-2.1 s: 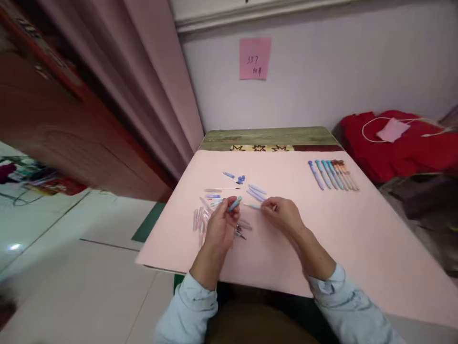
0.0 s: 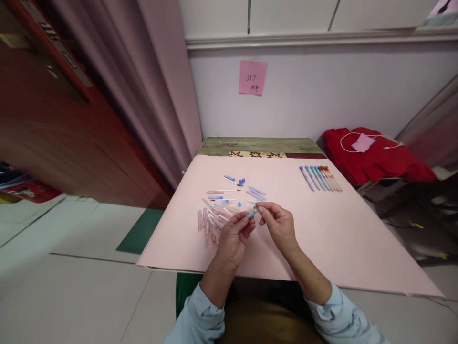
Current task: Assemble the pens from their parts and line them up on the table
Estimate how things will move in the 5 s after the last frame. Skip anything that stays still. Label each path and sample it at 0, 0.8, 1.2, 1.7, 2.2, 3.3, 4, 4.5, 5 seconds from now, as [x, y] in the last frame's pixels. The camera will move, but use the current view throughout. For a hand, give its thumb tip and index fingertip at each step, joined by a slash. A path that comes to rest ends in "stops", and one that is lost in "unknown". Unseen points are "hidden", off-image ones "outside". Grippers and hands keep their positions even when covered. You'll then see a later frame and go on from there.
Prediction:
light blue pen upper barrel: [250, 216] [235, 210] [245, 215] [246, 222] [247, 228] [188, 214] stops
left hand: [250, 218]/[247, 214] [232, 213]/[233, 215] [241, 217]/[241, 215] [243, 220]/[239, 217] [242, 224]/[241, 222] [183, 212]/[185, 211] [186, 212]/[190, 208] stops
right hand: [259, 209]/[256, 206] [268, 214]/[266, 216] [268, 210]/[264, 210] [262, 220]/[261, 218] [253, 232]/[261, 227] [258, 216]/[255, 219] [241, 212]/[241, 213] [246, 215]/[246, 219] [246, 207]/[244, 207]

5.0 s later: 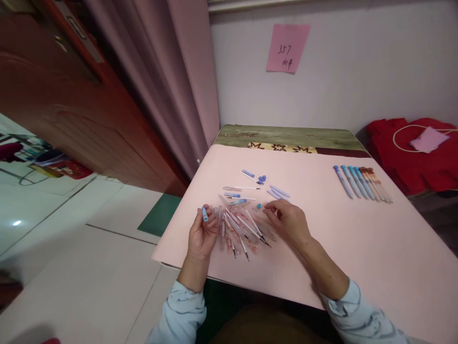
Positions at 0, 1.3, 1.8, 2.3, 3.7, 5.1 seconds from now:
light blue pen upper barrel: [205, 214] [206, 214] [206, 214] [206, 215] [219, 194] [263, 203]
pale blue pen lower barrel with refill: hidden hidden hidden hidden [279, 207] [293, 207]
left hand: [202, 210]/[205, 207] [203, 211]/[207, 208] [203, 211]/[207, 208] [203, 211]/[206, 208] [214, 192]/[218, 191] [271, 201]/[263, 201]
right hand: [268, 210]/[265, 210] [244, 200]/[241, 202] [243, 205]/[236, 207] [245, 204]/[244, 203] [293, 206]/[292, 208] [300, 211]/[298, 207]

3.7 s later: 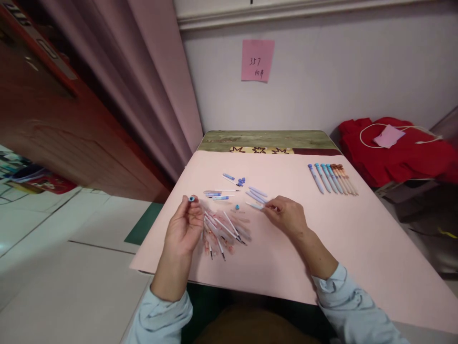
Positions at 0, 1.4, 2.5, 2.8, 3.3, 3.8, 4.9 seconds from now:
light blue pen upper barrel: [192, 200] [234, 205] [232, 202] [231, 204] [230, 203] stops
pale blue pen lower barrel with refill: [256, 208] [264, 208] [260, 209] [260, 210] [252, 210] [251, 212] [248, 213]
left hand: [187, 198]/[190, 196] [241, 202]/[236, 204] [243, 202]/[237, 206] [243, 203]/[236, 208] [241, 204]/[235, 207] [243, 209]/[233, 206] [241, 208]/[232, 205]
right hand: [267, 206]/[267, 208] [268, 210]/[267, 207] [263, 212]/[262, 209] [262, 213]/[263, 208] [260, 214]/[260, 216] [258, 215]/[258, 217] [256, 216]/[255, 221]

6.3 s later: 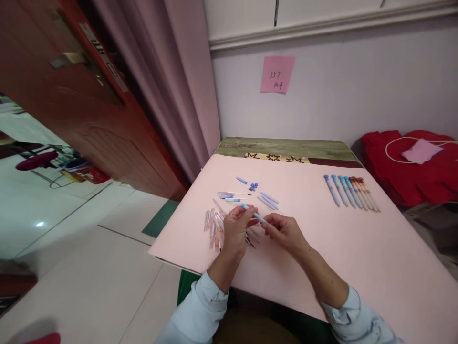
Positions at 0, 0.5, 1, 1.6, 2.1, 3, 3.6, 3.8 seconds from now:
light blue pen upper barrel: [247, 208] [248, 207] [247, 208] [246, 212] [243, 214] [307, 184] [257, 209] [253, 214]
pale blue pen lower barrel with refill: [263, 221] [264, 222] [263, 222] [260, 222] [259, 227] [302, 205] [268, 235] [266, 239]
left hand: [255, 208]/[254, 209] [258, 210]/[259, 213] [254, 207]/[252, 203] [246, 204]/[248, 205] [255, 215]/[255, 217] [231, 206]/[228, 205] [265, 218]/[265, 219] [252, 212]/[250, 212]
right hand: [262, 224]/[262, 227] [262, 225]/[261, 226] [261, 226]/[263, 230] [260, 227]/[262, 234] [259, 230]/[260, 239] [302, 196]/[297, 195] [267, 236]/[263, 235] [266, 243]/[263, 239]

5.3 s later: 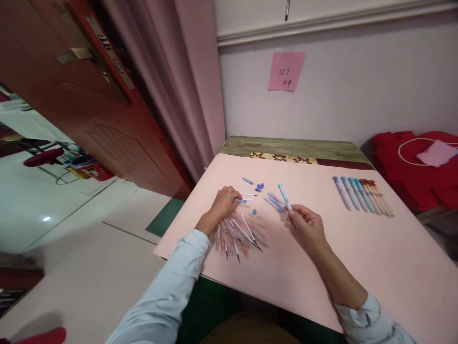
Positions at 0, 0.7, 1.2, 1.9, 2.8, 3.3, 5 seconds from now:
light blue pen upper barrel: [283, 192] [283, 192] [284, 193] [265, 208] [264, 210] [263, 214] [285, 187]
pale blue pen lower barrel with refill: [291, 212] [291, 211] [290, 215] [281, 216] [281, 216] [279, 218] [292, 204]
small turquoise pen topper: [255, 211] [255, 211] [256, 206] [249, 205] [250, 209] [252, 211] [282, 176]
left hand: [238, 202]/[243, 201] [240, 205]/[242, 203] [256, 210]/[257, 211] [251, 202]/[251, 204] [250, 203]/[251, 206] [252, 205]/[252, 208] [209, 206]/[206, 199]
right hand: [290, 211]/[286, 210] [289, 211]/[287, 210] [292, 207]/[282, 206] [283, 217]/[279, 215] [283, 219]/[278, 215] [281, 220]/[277, 219] [292, 206]/[292, 202]

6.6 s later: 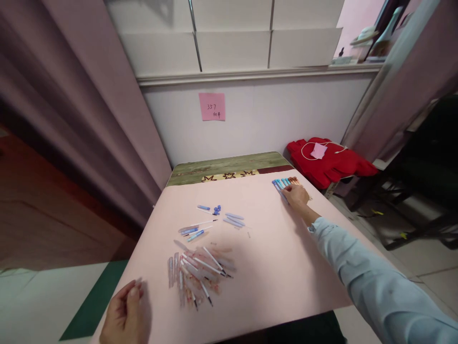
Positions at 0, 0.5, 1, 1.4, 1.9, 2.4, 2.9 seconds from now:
left hand: [138, 288]/[135, 284] [137, 289]/[135, 285] [136, 288]/[131, 287] [179, 249]/[179, 249] [191, 245]/[196, 240] [191, 246]/[193, 243] [199, 234]/[198, 231]
right hand: [284, 191]/[285, 192] [277, 183]/[278, 184] [258, 208]/[258, 208] [258, 207]/[259, 207] [258, 206]/[258, 206] [258, 206]/[258, 206] [253, 214]/[253, 216]

